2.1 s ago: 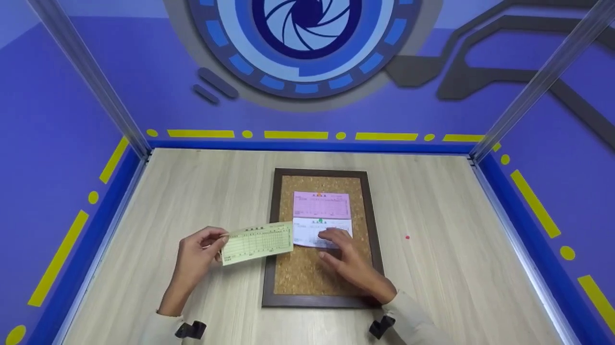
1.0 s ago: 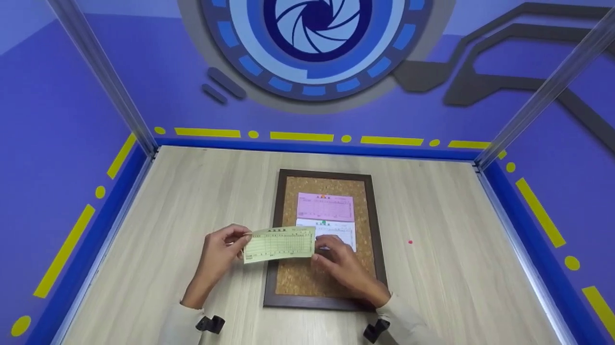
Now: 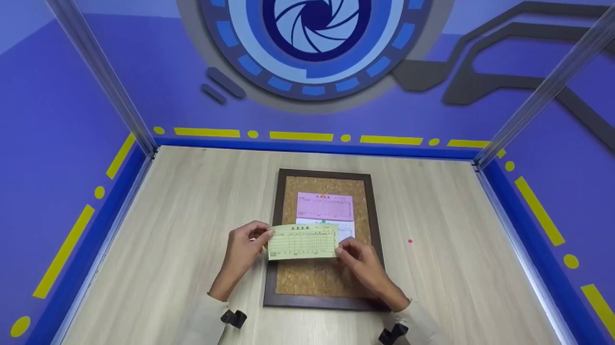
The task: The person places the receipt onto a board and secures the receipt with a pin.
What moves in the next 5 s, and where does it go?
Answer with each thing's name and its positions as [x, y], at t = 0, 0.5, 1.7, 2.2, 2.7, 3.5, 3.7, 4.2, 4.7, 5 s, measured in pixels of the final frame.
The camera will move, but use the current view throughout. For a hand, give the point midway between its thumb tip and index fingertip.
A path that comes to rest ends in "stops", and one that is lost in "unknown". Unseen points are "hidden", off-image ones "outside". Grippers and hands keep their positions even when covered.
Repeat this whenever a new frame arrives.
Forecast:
light green paper receipt: [303, 242] [312, 243] [324, 261] [323, 266] stops
left hand: [278, 235] [287, 234] [296, 248] [296, 252] stops
right hand: [339, 254] [348, 259] [358, 278] [358, 284] [360, 284] [362, 285] [362, 285] [363, 284] [362, 281] [365, 275]

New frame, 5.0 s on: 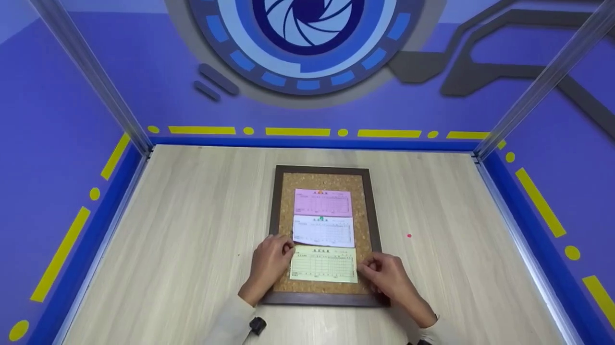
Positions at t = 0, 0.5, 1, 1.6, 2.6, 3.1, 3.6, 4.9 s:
left hand: [296, 252] [297, 251] [297, 253] [298, 256] [298, 259] [300, 258] [301, 256] [301, 265]
right hand: [363, 271] [372, 265] [375, 264] [382, 249] [396, 240] [405, 238] [411, 236] [412, 241]

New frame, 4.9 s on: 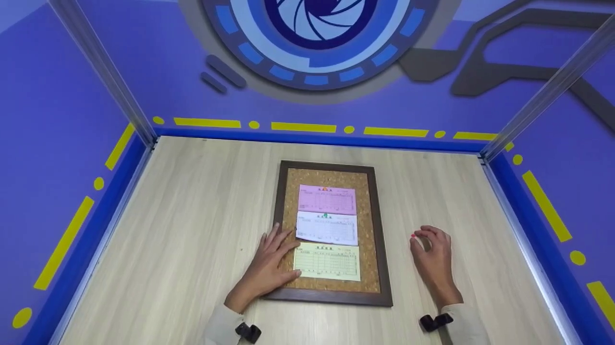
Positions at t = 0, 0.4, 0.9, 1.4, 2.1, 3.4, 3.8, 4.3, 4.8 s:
small red push pin: [412, 236] [412, 236] [412, 236] [413, 236] [412, 237] [380, 225] [366, 228] [357, 231] [343, 235]
right hand: [416, 241] [415, 241] [415, 241] [416, 241] [416, 239] [383, 230] [368, 233] [359, 236] [347, 241]

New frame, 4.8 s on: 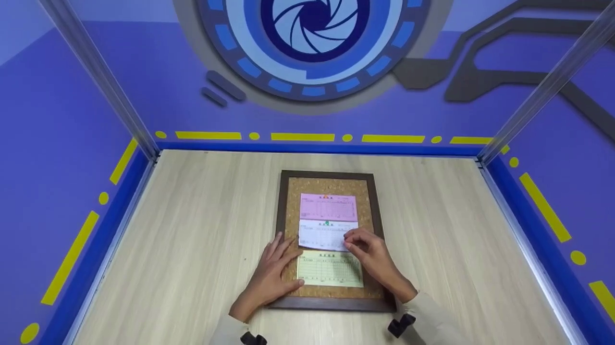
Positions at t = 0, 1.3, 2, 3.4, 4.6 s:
small red push pin: [345, 241] [332, 248] [328, 251] stops
right hand: [349, 248] [335, 252] stops

